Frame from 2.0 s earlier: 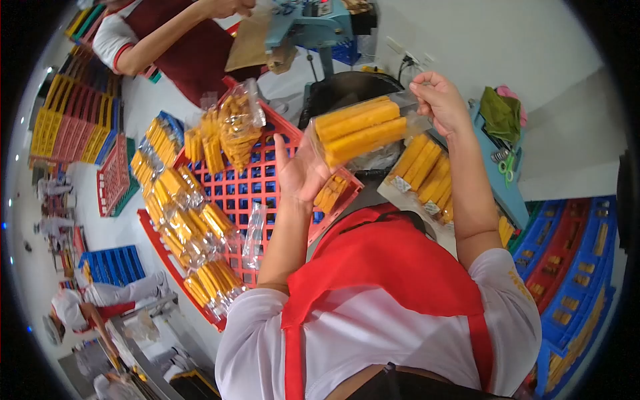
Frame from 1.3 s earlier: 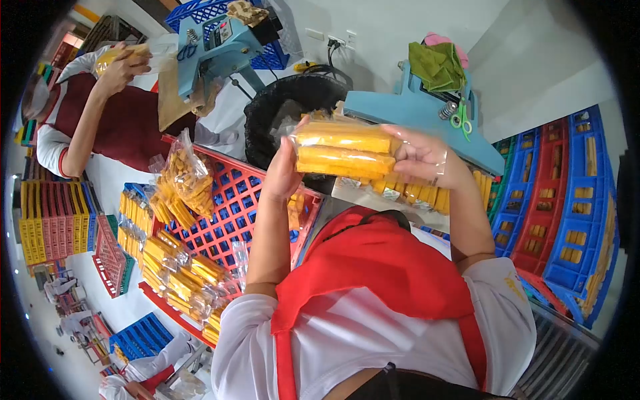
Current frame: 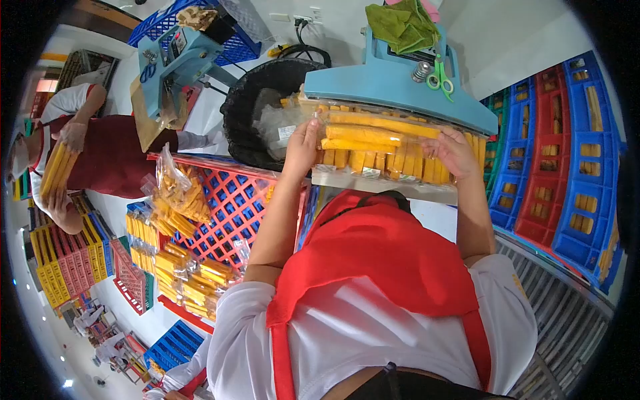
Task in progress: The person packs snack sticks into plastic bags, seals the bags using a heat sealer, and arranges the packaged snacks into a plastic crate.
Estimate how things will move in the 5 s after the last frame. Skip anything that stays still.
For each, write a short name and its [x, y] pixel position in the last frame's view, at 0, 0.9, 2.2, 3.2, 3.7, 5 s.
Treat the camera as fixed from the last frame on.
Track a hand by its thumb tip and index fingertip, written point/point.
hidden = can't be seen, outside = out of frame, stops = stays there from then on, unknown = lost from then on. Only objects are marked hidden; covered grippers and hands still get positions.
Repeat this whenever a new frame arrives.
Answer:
yellow snack stick: [385, 123] [357, 80] [246, 137] [223, 174] [227, 181] [238, 168]
green-handled scissors: [439, 77] [439, 77] [435, 100] [262, 150] [267, 147] [294, 153]
left hand: [316, 121]/[319, 118] [367, 86]/[360, 61] [247, 145]/[240, 123] [216, 181]/[224, 158] [218, 187]/[232, 164] [237, 176]/[236, 156]
right hand: [441, 135]/[430, 127] [404, 112]/[386, 97] [435, 118]/[431, 76] [296, 167]/[272, 138] [301, 164]/[275, 137] [317, 178]/[295, 151]

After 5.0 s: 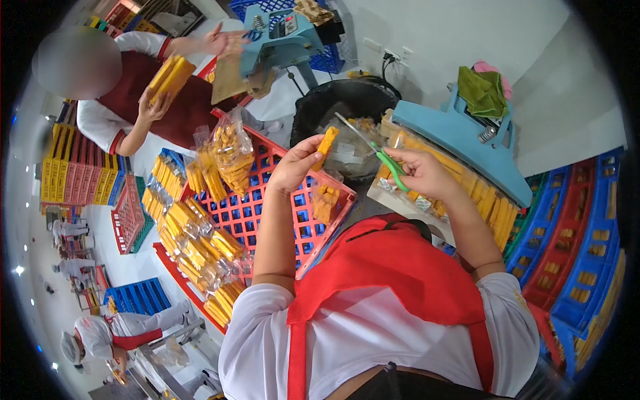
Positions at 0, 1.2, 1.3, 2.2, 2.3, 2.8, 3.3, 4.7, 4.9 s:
clear bag of yellow snack sticks: [425, 153] [425, 153] [425, 153] [437, 166] [440, 166] [439, 162] [395, 148] [351, 162] [340, 156]
yellow snack stick: [324, 148] [391, 109] [414, 109] [468, 175] [461, 170] [438, 175] [401, 153] hidden hidden
green-handled scissors: [382, 155] [496, 140] [501, 140] stops
left hand: [321, 154]/[327, 137] [387, 112]/[383, 101] [411, 112]/[409, 100] [413, 158]/[399, 128] [416, 165]/[405, 130] [407, 163]/[399, 118] [356, 135]/[357, 116] [302, 154]/[333, 148] [314, 165]/[322, 144]
right hand: [393, 183]/[383, 154] [489, 128]/[494, 116] [460, 135]/[459, 118] [497, 203]/[499, 197] [490, 199]/[494, 193] [472, 204]/[479, 190] [436, 177]/[452, 164] [394, 163]/[391, 143] [382, 156]/[382, 140]

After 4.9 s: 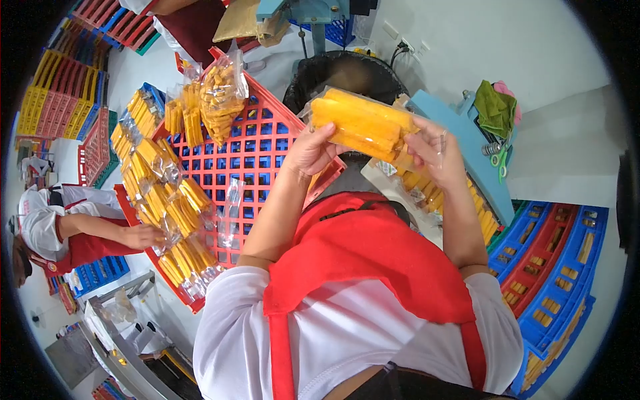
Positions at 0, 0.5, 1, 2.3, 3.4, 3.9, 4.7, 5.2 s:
clear bag of yellow snack sticks: [361, 124] [322, 104] [298, 87] [306, 70] [316, 77] [315, 90] [358, 117] [337, 111]
yellow snack stick: hidden [362, 106] [328, 110] [389, 109] [408, 107] [410, 111] hidden hidden
left hand: [332, 125]/[342, 106] [273, 118]/[289, 83] [249, 91]/[275, 67] [263, 75]/[297, 49] [281, 83]/[304, 58] [275, 87]/[297, 61] [280, 97]/[300, 57] [311, 128]/[292, 69]
right hand: [408, 137]/[407, 121] [418, 137]/[415, 109] [383, 142]/[375, 124] [422, 151]/[430, 130] [441, 153]/[444, 130] [452, 154]/[456, 132] [420, 159]/[429, 121] [397, 153]/[396, 107]

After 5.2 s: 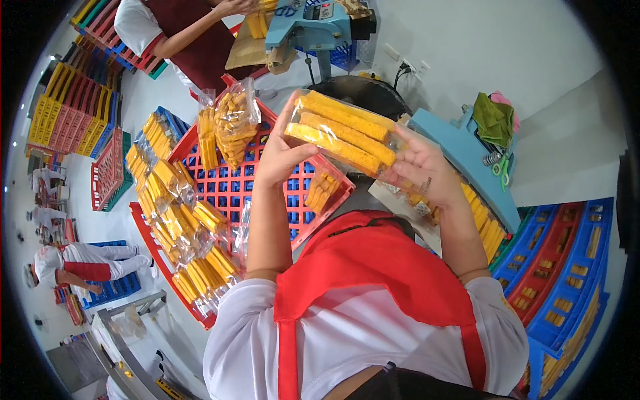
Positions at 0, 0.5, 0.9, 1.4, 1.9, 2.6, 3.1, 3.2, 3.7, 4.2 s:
clear bag of yellow snack sticks: [342, 132] [346, 150] [338, 152] [331, 150] [328, 165] [360, 151] [290, 155] [268, 148] [305, 169] [312, 172]
left hand: [319, 147]/[301, 96] [306, 141]/[306, 111] [293, 133]/[307, 120] [278, 147]/[298, 144] [316, 199]/[305, 145] [338, 131]/[366, 131] [246, 150]/[277, 142] [222, 171]/[241, 154] [233, 270]/[238, 271] [229, 236]/[222, 233]
right hand: [396, 166]/[395, 125] [396, 166]/[396, 169] [386, 171]/[386, 174] [364, 166]/[362, 166] [322, 145]/[331, 149] [362, 112]/[356, 106] [313, 110]/[317, 119] [283, 117]/[288, 127] [306, 170]/[313, 164] [309, 156]/[309, 149]

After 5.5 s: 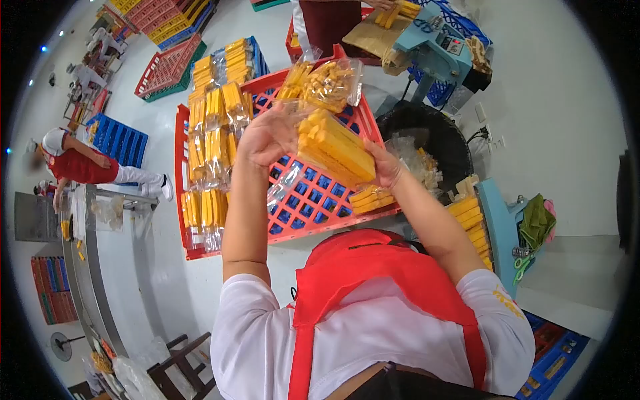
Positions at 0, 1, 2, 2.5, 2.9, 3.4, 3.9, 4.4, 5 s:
clear bag of yellow snack sticks: [332, 146] [408, 141] [408, 123] [388, 124] [388, 126] [420, 120] [427, 166] [396, 132] [409, 153]
left hand: [279, 100]/[303, 100] [427, 183]/[373, 100] [405, 154]/[377, 93] [363, 124]/[388, 108] [399, 132]/[368, 94] [427, 171]/[399, 99] [439, 199]/[414, 108] [402, 139]/[387, 100] [394, 126]/[420, 127]
right hand: [364, 140]/[340, 143] [428, 145]/[388, 133] [414, 173]/[458, 119] [428, 158]/[420, 128] [410, 164]/[418, 130] [452, 143]/[432, 124] [452, 148]/[444, 130] [431, 162]/[428, 134] [395, 108]/[390, 125]

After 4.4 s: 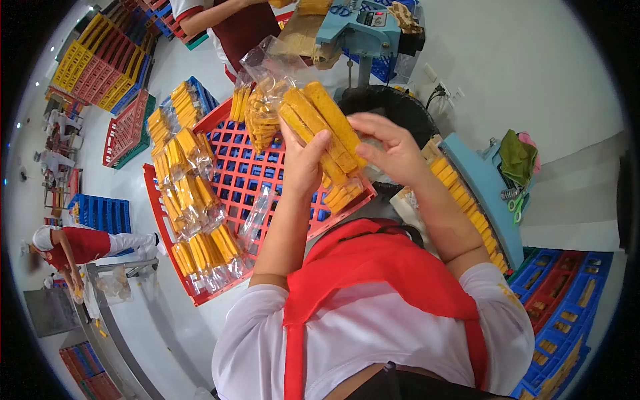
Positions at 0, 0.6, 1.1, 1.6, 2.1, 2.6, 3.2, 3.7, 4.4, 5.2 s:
clear bag of yellow snack sticks: [320, 128] [346, 142] [336, 148] [271, 210] [290, 213] [322, 210] [326, 208] stops
clear bag of yellow snack sticks: [205, 253] [205, 253] [205, 253] [205, 253] [205, 253] [205, 253] [204, 253] [301, 158] [301, 126] [343, 137]
left hand: [325, 133]/[304, 101] [320, 122]/[347, 113] [312, 130]/[345, 124] [249, 191]/[277, 177] [270, 213]/[288, 209] [231, 258]/[224, 259] [189, 243]/[178, 235] [241, 123]/[210, 98] [283, 134]/[273, 110] [326, 176]/[319, 128]
right hand: [362, 144]/[351, 117] [316, 105]/[320, 121] [344, 83]/[340, 79] [295, 150]/[298, 153] [303, 207]/[306, 209] [343, 202]/[349, 202] [322, 187]/[324, 181] [326, 153]/[295, 164] [335, 138]/[317, 124] [354, 179]/[342, 128]

